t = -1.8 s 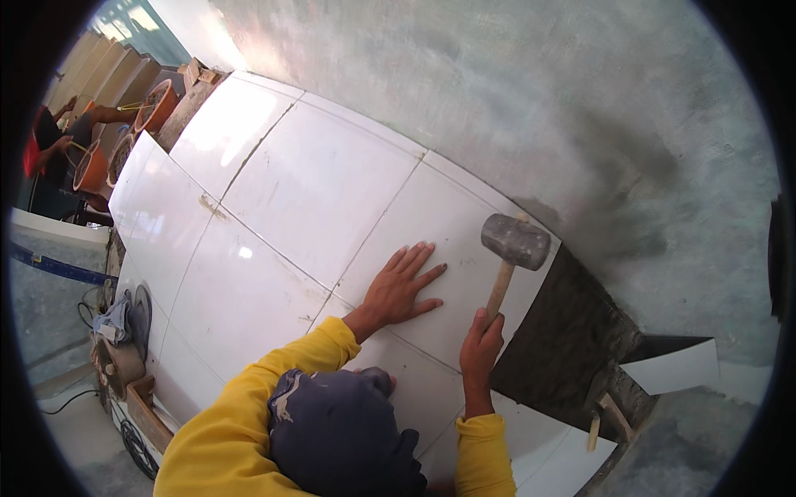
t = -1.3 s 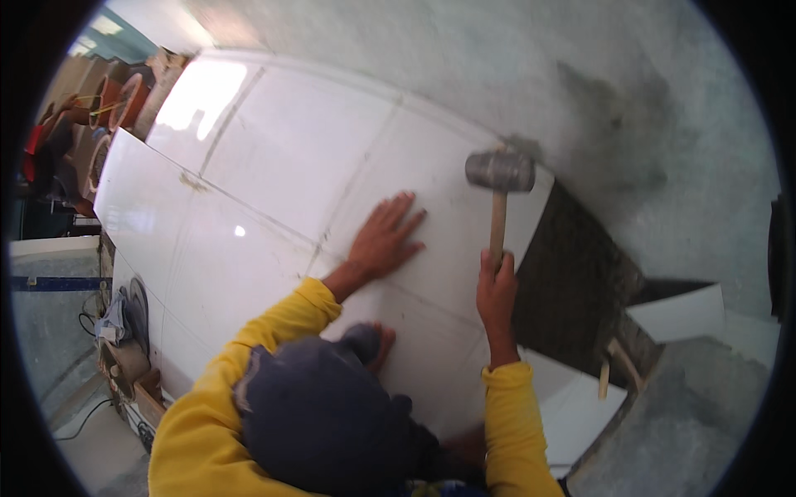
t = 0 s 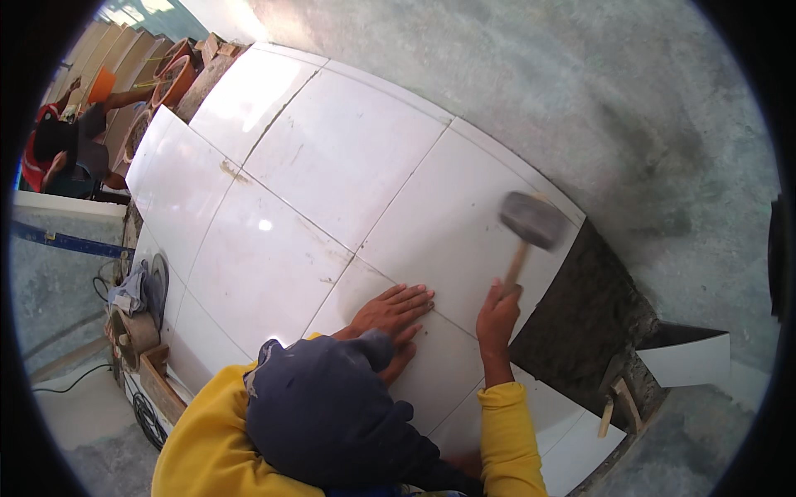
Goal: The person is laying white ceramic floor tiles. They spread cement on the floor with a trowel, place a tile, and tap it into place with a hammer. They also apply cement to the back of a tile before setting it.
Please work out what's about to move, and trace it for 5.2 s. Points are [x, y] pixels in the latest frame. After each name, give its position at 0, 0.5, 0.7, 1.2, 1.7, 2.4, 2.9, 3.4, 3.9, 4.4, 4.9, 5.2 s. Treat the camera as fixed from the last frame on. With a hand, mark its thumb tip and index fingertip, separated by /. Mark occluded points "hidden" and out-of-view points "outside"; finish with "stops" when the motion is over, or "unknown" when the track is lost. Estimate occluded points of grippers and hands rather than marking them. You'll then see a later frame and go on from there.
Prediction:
rubber mallet with wooden handle: [527, 232] [533, 227] [515, 223] [541, 280] [510, 280] [499, 207] [505, 204] [529, 217] [561, 240] [563, 245] [543, 275] [549, 288]
left hand: [415, 329]/[430, 306] [411, 326]/[427, 303] [407, 327]/[422, 304] [396, 321]/[411, 300] [404, 321]/[417, 301] unknown
right hand: [493, 283]/[499, 291] [486, 269]/[496, 275] [486, 281]/[497, 288] [513, 326]/[523, 330] [506, 332]/[521, 331] [484, 254]/[497, 256] [493, 251]/[503, 257] [502, 254]/[504, 263] [513, 268]/[510, 279] [522, 280]/[524, 289] [520, 316]/[535, 312] [510, 320]/[517, 319]

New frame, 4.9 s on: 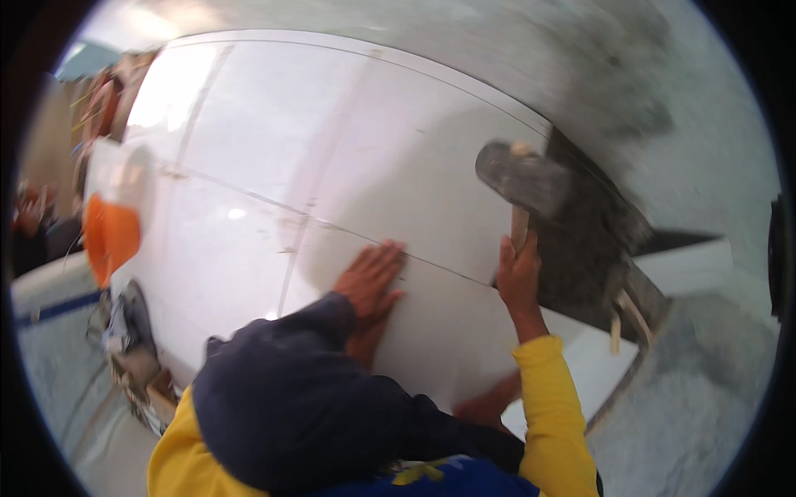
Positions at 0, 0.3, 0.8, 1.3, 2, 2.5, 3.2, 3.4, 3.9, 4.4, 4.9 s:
rubber mallet with wooden handle: [521, 190] [531, 203] [543, 206] [501, 217] [415, 163] [445, 138] [455, 119] [445, 114] [455, 85] [479, 122] [546, 181]
left hand: [401, 295]/[402, 256] [408, 298]/[407, 255] [401, 297]/[402, 255] [395, 285]/[400, 248] [386, 215]/[374, 162] [390, 215]/[382, 158] [418, 201]/[420, 149] [415, 201]/[416, 149] [411, 198]/[412, 146] [409, 197]/[414, 146] [425, 305]/[436, 268]
right hand: [504, 237]/[519, 231] [494, 244]/[501, 241] [510, 249]/[521, 242] [491, 261]/[505, 258] [439, 225]/[457, 221] [442, 213]/[461, 211] [455, 169]/[471, 175] [441, 156]/[455, 167] [439, 144]/[452, 156] [461, 171]/[467, 184] [532, 244]/[539, 242]

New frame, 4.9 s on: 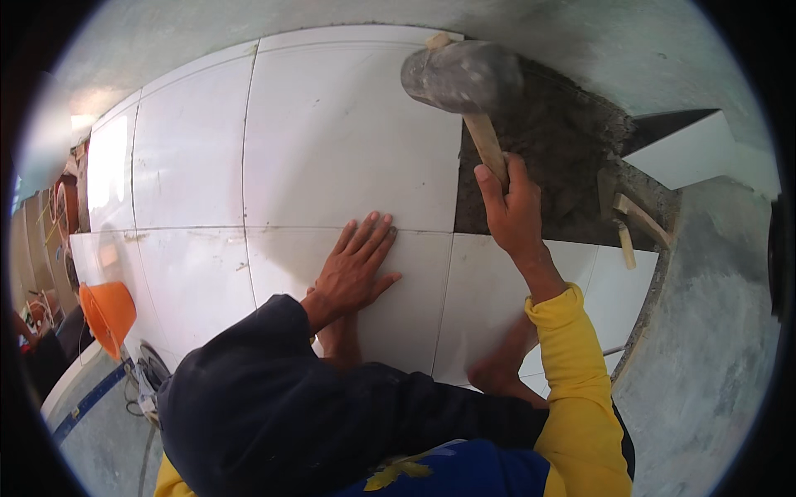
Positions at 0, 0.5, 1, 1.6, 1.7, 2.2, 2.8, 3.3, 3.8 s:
rubber mallet with wooden handle: [468, 93] [438, 127] [475, 123] [476, 123] [500, 132] [406, 136] [406, 149] [471, 134] [424, 144]
left hand: [395, 274]/[393, 231] [398, 273]/[395, 230] [399, 271]/[400, 228] [399, 272]/[397, 233] [398, 272]/[396, 234] [358, 256]/[341, 220] [356, 258]/[344, 222] stops
right hand: [476, 171]/[490, 165] [456, 178]/[474, 168] [460, 178]/[475, 169] [475, 192]/[489, 187] [472, 185]/[485, 171] [429, 176]/[434, 147] [432, 176]/[432, 161] [473, 176]/[484, 163] [460, 191]/[471, 172]

